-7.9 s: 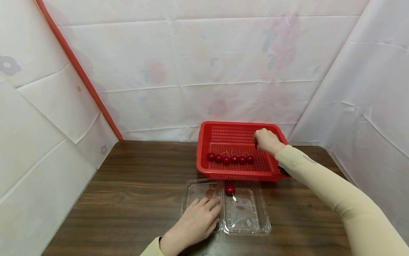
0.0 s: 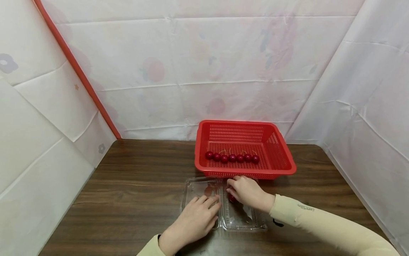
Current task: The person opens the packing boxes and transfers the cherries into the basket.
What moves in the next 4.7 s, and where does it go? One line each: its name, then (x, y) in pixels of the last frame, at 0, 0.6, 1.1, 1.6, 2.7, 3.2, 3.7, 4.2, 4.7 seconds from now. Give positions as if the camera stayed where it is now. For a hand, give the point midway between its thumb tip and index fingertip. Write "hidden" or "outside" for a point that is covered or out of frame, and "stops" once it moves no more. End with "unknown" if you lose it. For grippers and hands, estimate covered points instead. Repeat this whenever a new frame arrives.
dark red cherry: (231, 197) (233, 198) (233, 197) (233, 197) (235, 195) (237, 192) (239, 190) (243, 186) (246, 175)
right hand: (224, 190) (229, 198) (228, 198) (224, 199) (230, 197) (229, 196) (232, 193) (237, 187) (239, 177)

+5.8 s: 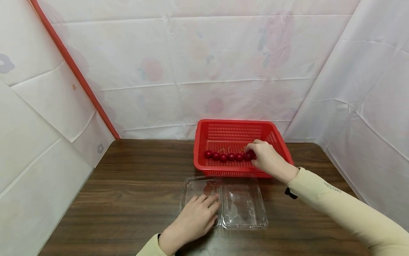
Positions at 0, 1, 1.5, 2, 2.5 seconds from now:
dark red cherry: (251, 154) (252, 148) (249, 145) (250, 142) hidden
right hand: (244, 156) (247, 149) (245, 146) (247, 145) (252, 145)

